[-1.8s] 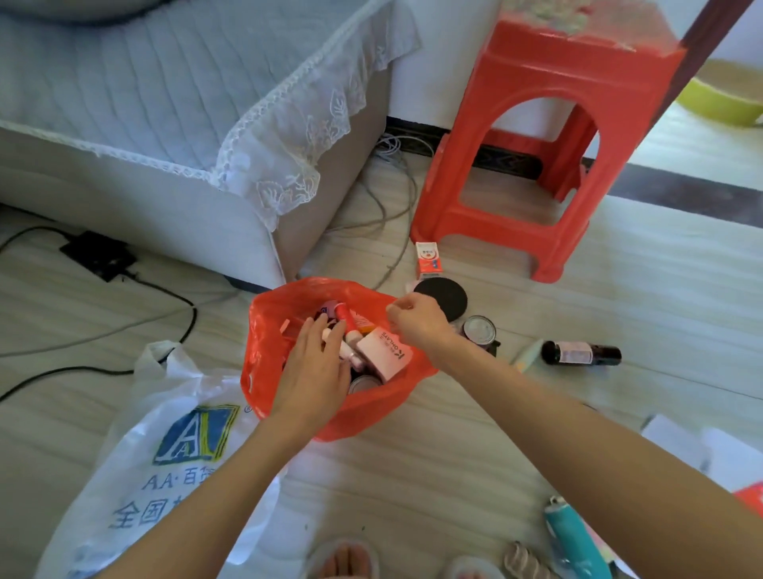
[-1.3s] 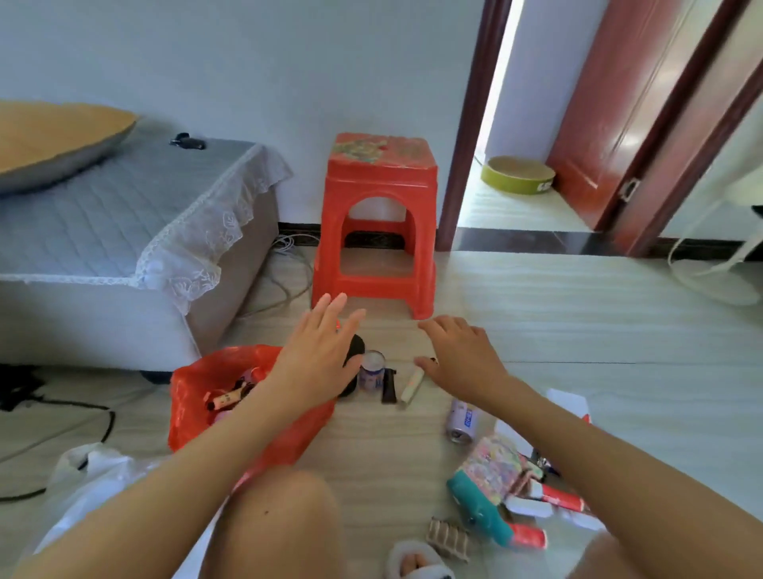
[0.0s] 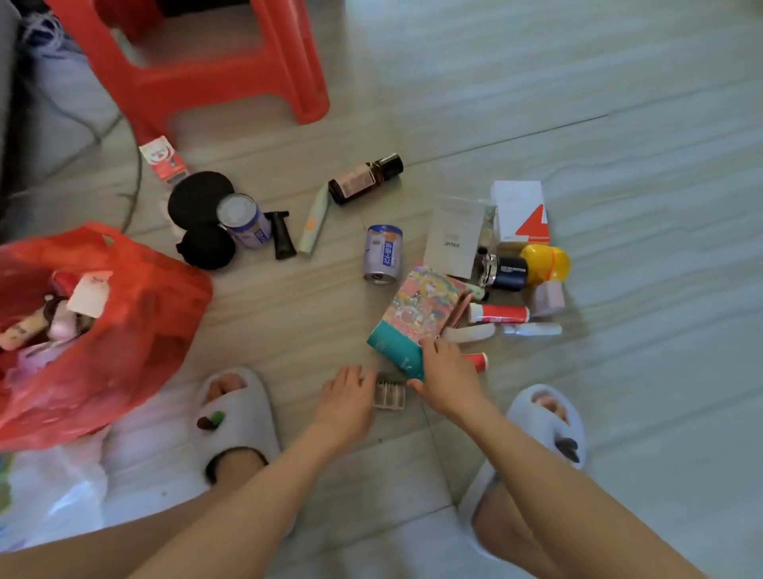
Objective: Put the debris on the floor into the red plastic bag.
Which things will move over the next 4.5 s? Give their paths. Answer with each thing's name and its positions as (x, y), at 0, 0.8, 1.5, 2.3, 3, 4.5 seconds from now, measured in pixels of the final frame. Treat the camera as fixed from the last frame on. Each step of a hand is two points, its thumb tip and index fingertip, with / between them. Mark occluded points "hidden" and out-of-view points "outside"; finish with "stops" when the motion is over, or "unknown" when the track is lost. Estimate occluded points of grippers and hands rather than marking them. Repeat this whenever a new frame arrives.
beige hair claw clip: (386, 394) (316, 277) outside (35, 325) stops
teal bottle: (399, 350) (358, 259) (11, 286) outside stops
colorful cartoon box: (423, 306) (423, 306) (423, 306) (423, 306) (423, 306) (354, 234)
red tube with white cap and pale curved stick: (475, 362) (475, 362) (475, 362) (475, 362) (475, 362) (437, 274)
left hand: (368, 406)/(374, 367) (294, 291)/(290, 250) outside (38, 278)/(45, 232) (403, 349)/(398, 302) (349, 290)/(337, 208)
right hand: (407, 377)/(422, 341) (359, 275)/(376, 274) (4, 284)/(48, 269) (130, 283)/(133, 230) (456, 364)/(466, 329) (444, 312)/(449, 261)

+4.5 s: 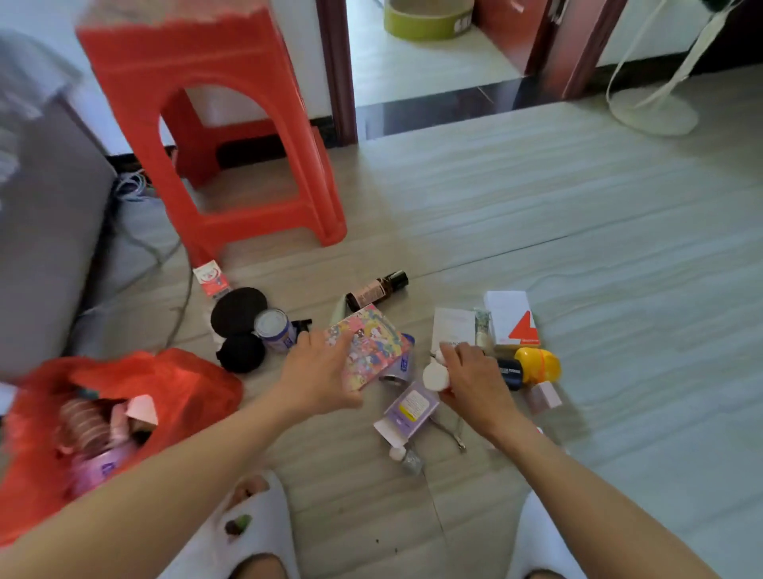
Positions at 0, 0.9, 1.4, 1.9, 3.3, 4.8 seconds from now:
red plastic bag: (113, 430) (113, 430) (113, 430) (94, 440) (119, 431) (168, 437)
colorful cartoon box: (367, 346) (17, 445) (72, 442) stops
red tube with white cap and pale curved stick: (438, 377) (48, 376) (85, 424) (79, 447) (78, 439) (78, 439)
left hand: (363, 394)/(353, 324) (57, 459)/(1, 456) (28, 479)/(17, 464) outside outside outside
right hand: (446, 410)/(447, 364) (18, 404)/(52, 375) (99, 433)/(89, 395) (128, 463)/(101, 432) (87, 289)/(102, 307) (130, 342)/(130, 365)

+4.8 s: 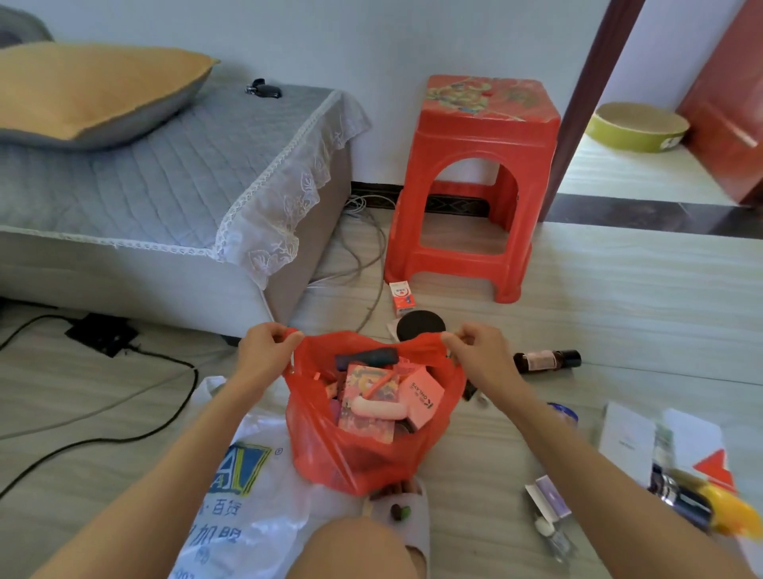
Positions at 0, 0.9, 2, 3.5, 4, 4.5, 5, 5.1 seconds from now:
small purple box: (550, 498) (550, 498) (550, 498) (398, 366) (353, 384) (384, 386) (370, 390) (370, 390)
small pale pink box: hidden hidden hidden (480, 384) (412, 420) (427, 369) (401, 363) (401, 363)
left hand: (297, 333)/(299, 341) (317, 369)/(299, 335) (636, 467)/(635, 435) (420, 375)/(391, 364) (361, 394)/(350, 383) (395, 410)/(374, 383) (346, 392)/(347, 359) (339, 378)/(322, 348)
right hand: (442, 334)/(447, 350) (449, 364)/(450, 356) (754, 508)/(762, 475) (492, 375)/(492, 369) (404, 422)/(415, 403) (434, 352)/(449, 350) (445, 344)/(452, 336) (444, 348)/(442, 342)

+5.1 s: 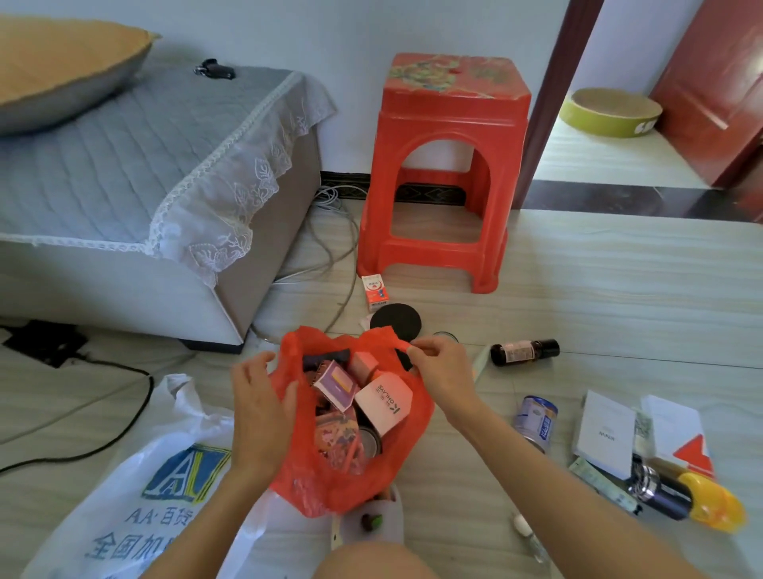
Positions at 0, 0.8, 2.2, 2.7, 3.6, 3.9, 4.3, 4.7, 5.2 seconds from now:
purple can with blue rim: (533, 423) (533, 423) (536, 417) (537, 408) (310, 361) (259, 402) (324, 434) (334, 389) (332, 391)
flat white RNW box: (604, 433) (604, 433) (604, 433) (608, 412) (425, 383) (353, 451) (382, 385) (375, 364) (372, 370)
left hand: (292, 384)/(273, 351) (461, 333)/(464, 270) (541, 440)/(531, 396) (537, 400)/(524, 393) (300, 341)/(296, 355) (240, 388)/(242, 401) (315, 421)/(310, 412) (349, 393)/(301, 367) (347, 400)/(311, 385)
right hand: (408, 345)/(407, 339) (542, 351)/(536, 305) (578, 438)/(599, 414) (593, 429)/(607, 411) (444, 418)/(427, 372) (380, 462)/(366, 431) (395, 384)/(405, 402) (369, 360)/(396, 354) (355, 407)/(381, 384)

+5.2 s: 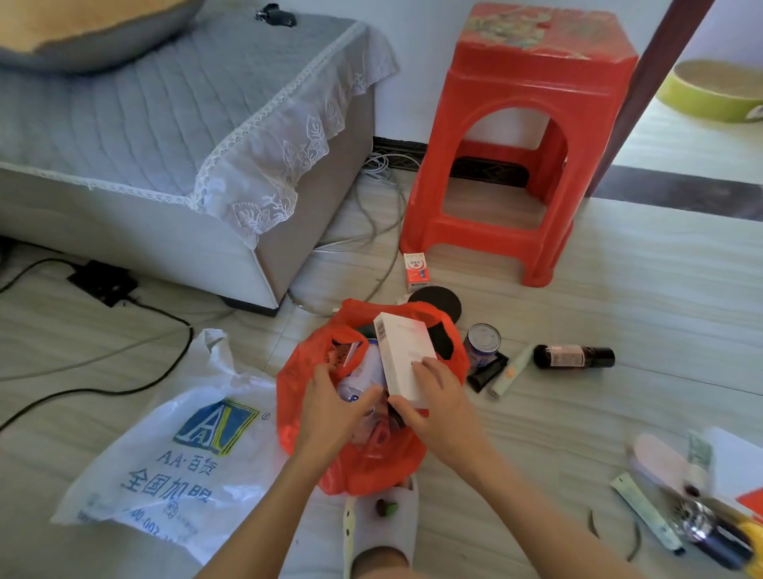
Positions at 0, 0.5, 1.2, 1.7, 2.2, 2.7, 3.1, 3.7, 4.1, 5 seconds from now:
purple can with blue rim: (362, 374) (301, 331) stops
flat white RNW box: (407, 358) (406, 373) (398, 397) stops
small clear bottle with white cap: (553, 548) (553, 548) (553, 548) (553, 548) (553, 548) (553, 548) (553, 548) (553, 548) (556, 566) (673, 403)
left hand: (376, 385)/(341, 363) (351, 375)/(329, 388) (271, 329)/(280, 356) (273, 341)/(278, 362) (253, 364)/(256, 377) (290, 339)/(276, 301) (560, 317)/(555, 232) (652, 547)/(692, 498) outside/(562, 571) (705, 420)/(690, 376)
right hand: (385, 396)/(414, 373) (437, 370)/(436, 373) (434, 307)/(433, 321) (434, 311)/(431, 318) (437, 327)/(437, 351) (451, 315)/(454, 296) (706, 363)/(705, 256) outside outside outside

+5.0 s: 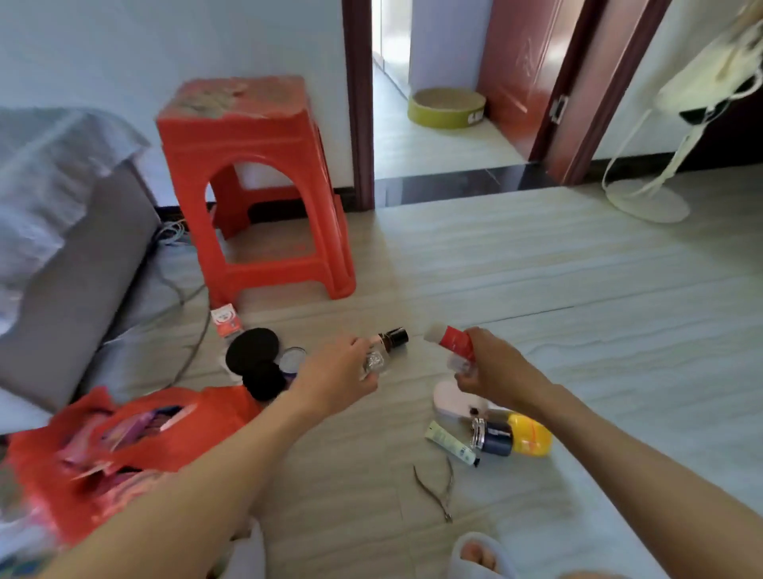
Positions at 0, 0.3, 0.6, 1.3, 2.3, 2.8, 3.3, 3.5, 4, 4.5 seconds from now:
red plastic bag: (125, 454) (125, 454) (125, 454) (125, 454) (125, 454) (138, 474) (74, 457) (84, 472) (62, 492) (35, 511)
red tube with white cap and clear stick: (453, 341) (289, 299) (109, 397) (134, 445) (124, 436) (136, 399) (136, 399) (136, 399) (136, 399) hidden
small clear bottle with white cap: (373, 357) (205, 311) (9, 461) (80, 457) (84, 482) hidden hidden hidden hidden hidden
left hand: (380, 361)/(374, 333) (202, 327)/(190, 310) (18, 462)/outside (78, 445)/(63, 455) (83, 476)/(72, 460) (17, 484)/(17, 472) outside outside outside (99, 343)/(106, 287)
right hand: (456, 371)/(459, 343) (296, 342)/(302, 320) (128, 438)/(137, 418) (139, 479)/(152, 432) (139, 459)/(145, 426) (167, 398)/(178, 404) (100, 349)/(89, 364) (136, 380)/(135, 395) (158, 389)/(167, 379) (244, 317)/(247, 262)

